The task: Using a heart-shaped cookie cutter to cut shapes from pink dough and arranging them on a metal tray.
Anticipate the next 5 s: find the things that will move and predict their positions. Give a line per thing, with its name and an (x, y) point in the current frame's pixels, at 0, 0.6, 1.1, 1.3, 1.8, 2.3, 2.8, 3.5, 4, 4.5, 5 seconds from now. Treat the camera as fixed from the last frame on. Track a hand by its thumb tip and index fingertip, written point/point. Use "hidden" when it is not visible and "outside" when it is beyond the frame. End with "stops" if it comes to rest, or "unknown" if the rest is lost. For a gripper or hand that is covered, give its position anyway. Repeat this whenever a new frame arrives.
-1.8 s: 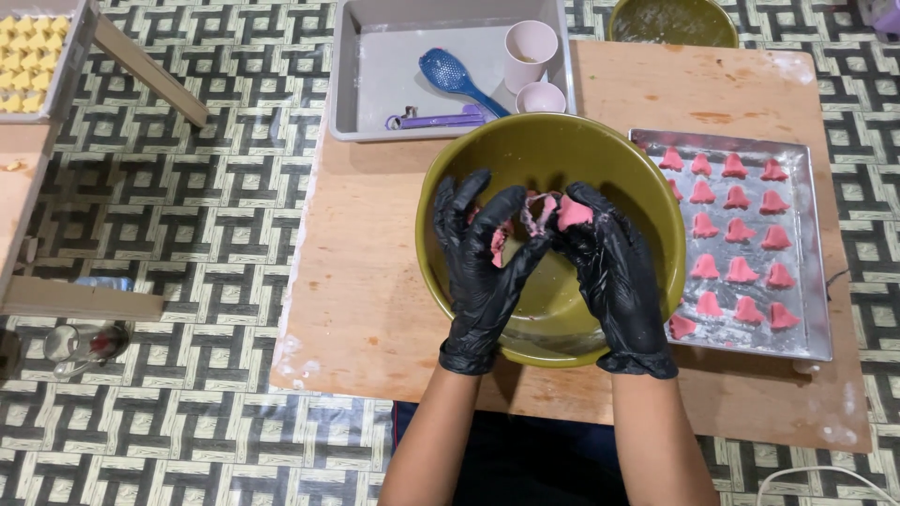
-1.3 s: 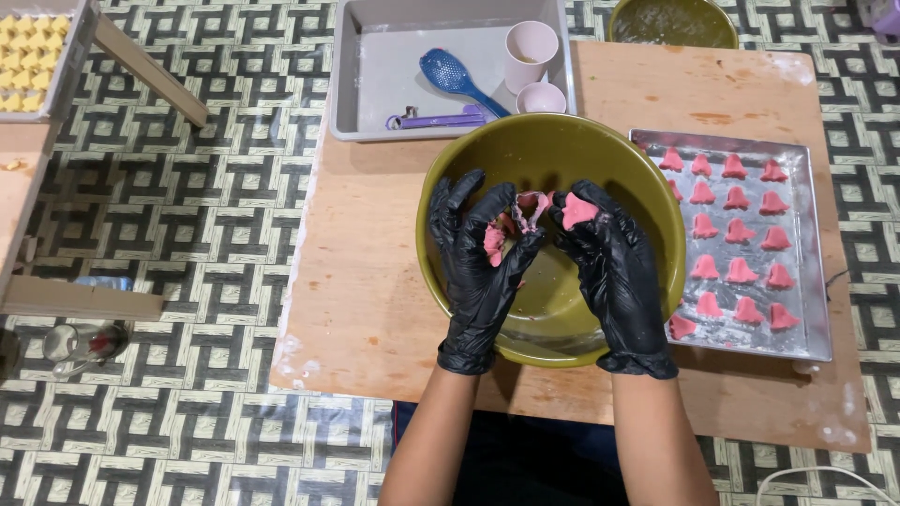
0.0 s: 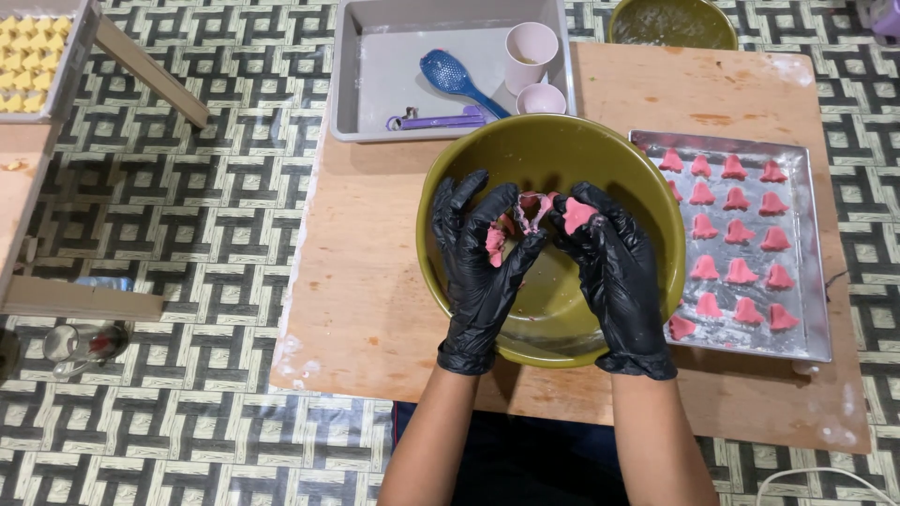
small metal cookie cutter: (532, 212) (527, 210) (511, 233) (506, 246) (515, 250) (517, 252) (550, 215) (532, 183) (521, 164) (516, 170) (515, 170)
pink dough cutout: (577, 215) (572, 223) (712, 229) (758, 285) (713, 328) (708, 335) (717, 336) (736, 338) stops
left hand: (554, 267)/(508, 194) (544, 255)/(507, 199) (525, 254)/(489, 217) (512, 268)/(484, 226) (521, 273)/(494, 233) (523, 275)/(500, 236) (551, 241)/(540, 195) (496, 168)/(494, 145) (531, 182)/(515, 152) (533, 187)/(517, 163) (532, 186)/(505, 150)
right hand: (596, 221)/(586, 193) (566, 234)/(573, 210) (706, 236)/(731, 219) (756, 299)/(776, 272) (724, 334)/(727, 319) (722, 338)/(729, 328) (655, 239)/(650, 205) (516, 227)/(522, 200) (532, 174)/(533, 181) (526, 200)/(521, 178) (524, 195)/(527, 182)

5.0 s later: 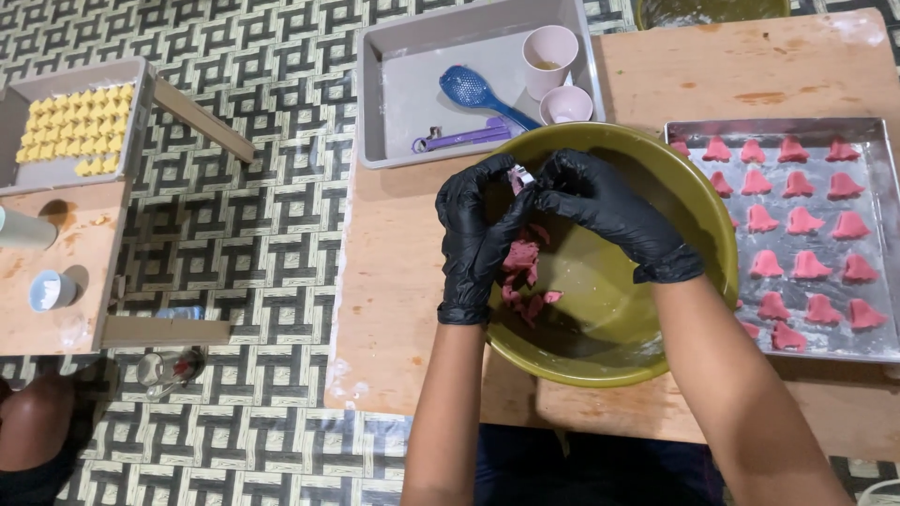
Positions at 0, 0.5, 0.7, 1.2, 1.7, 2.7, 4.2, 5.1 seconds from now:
small metal cookie cutter: (522, 179) (538, 182) (542, 186) (545, 188) (542, 189) (535, 186) (502, 176) (499, 172)
small pink dough piece: (557, 209) (557, 209) (557, 209) (557, 209) (557, 209) (557, 209) (556, 206) (554, 157)
left hand: (539, 193)/(509, 161) (554, 195)/(528, 161) (560, 200)/(530, 168) (549, 211)/(532, 178) (562, 204)/(523, 173) (553, 194)/(509, 160) (523, 181)/(493, 152) (514, 179)/(489, 150)
right hand: (534, 202)/(538, 187) (537, 183)/(540, 175) (538, 186)/(542, 176) (538, 183)/(543, 174) (530, 192)/(536, 179) (534, 182)/(533, 176) (555, 217)/(555, 201) (572, 156)/(565, 147)

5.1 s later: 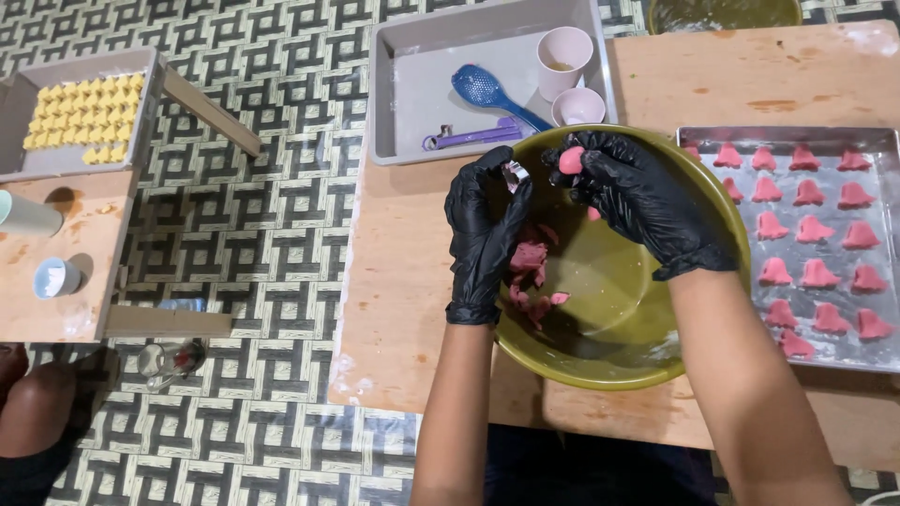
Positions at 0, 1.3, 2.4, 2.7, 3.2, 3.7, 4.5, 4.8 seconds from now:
small pink dough piece: (571, 160) (585, 157) (600, 139) (601, 144) (595, 149) stops
right hand: (589, 160)/(582, 151) (595, 147)/(582, 156) (589, 152)/(592, 144) (593, 152)/(594, 147) (606, 142)/(599, 146) (589, 154)/(582, 156) (584, 158)/(580, 162) (592, 150)/(585, 156)

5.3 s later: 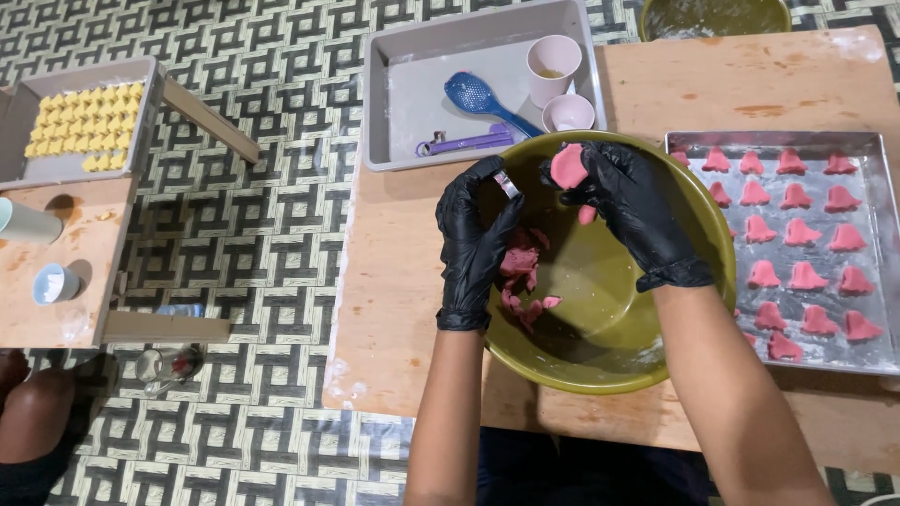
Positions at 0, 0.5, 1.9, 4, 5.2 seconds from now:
small metal cookie cutter: (506, 184) (510, 187) (516, 188) (529, 183) (541, 181)
small pink dough piece: (568, 166) (569, 173) (567, 171) (534, 179) (544, 177)
left hand: (526, 196)/(496, 161) (529, 200)/(503, 165) (532, 198)/(508, 162) (544, 184)/(511, 152) (545, 198)/(529, 158)
right hand: (580, 151)/(567, 169) (559, 175)/(560, 175) (559, 183)/(566, 171) (583, 160)/(542, 164) (553, 190)/(545, 161)

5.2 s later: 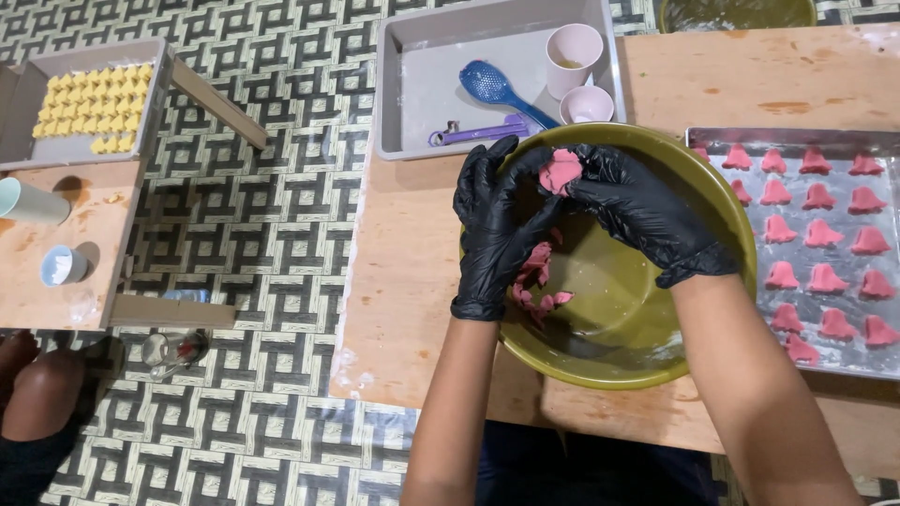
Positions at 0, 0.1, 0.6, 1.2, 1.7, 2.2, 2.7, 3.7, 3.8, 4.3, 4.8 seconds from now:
right hand: (569, 185)/(562, 156) (566, 186)/(560, 159) (560, 184)/(554, 158) (583, 165)/(579, 161) (587, 152)/(586, 149) (586, 148)/(575, 138) (524, 219)/(522, 192) (567, 169)/(560, 146) (552, 178)/(547, 157) (560, 169)/(557, 148) (558, 171)/(556, 160)

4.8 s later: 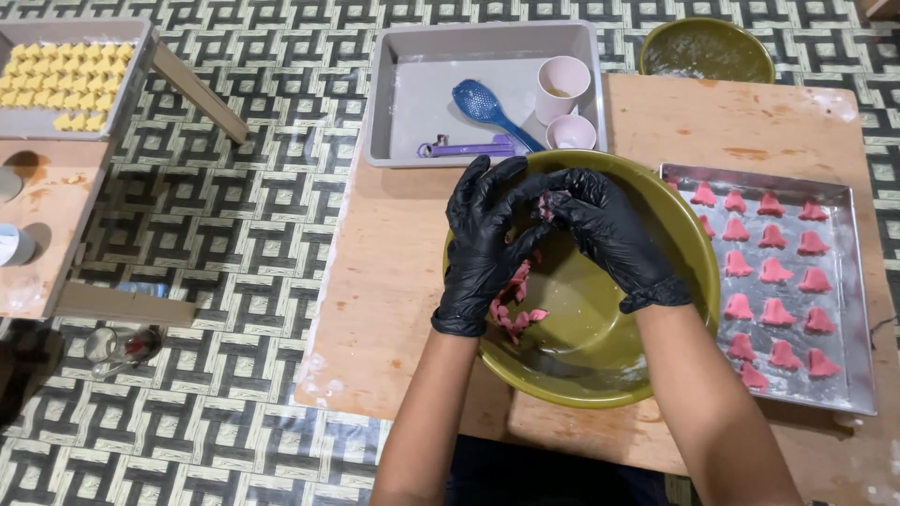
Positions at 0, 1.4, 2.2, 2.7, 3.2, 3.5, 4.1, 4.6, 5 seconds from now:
small metal cookie cutter: (546, 208) (540, 201) (535, 189) (527, 192) (522, 201) (522, 200) (525, 202) (527, 199) (536, 197)
small pink dough piece: (544, 208) (544, 198) (778, 144) (723, 186) (693, 208) (681, 210) (681, 213) (685, 208) (708, 209)
left hand: (548, 221)/(543, 179) (546, 218)/(535, 177) (541, 205)/(524, 175) (538, 207)/(517, 182) (535, 214)/(511, 187) (536, 214)/(512, 185) (534, 216)/(513, 187) (537, 213)/(514, 184) (542, 210)/(525, 188)
right hand: (551, 195)/(548, 184) (585, 203)/(563, 178) (779, 167)/(799, 134) (788, 231)/(798, 210) (694, 212)/(698, 195) (683, 212)/(685, 195) (686, 217)/(681, 198) (694, 206)/(693, 192) (818, 155)/(838, 120)

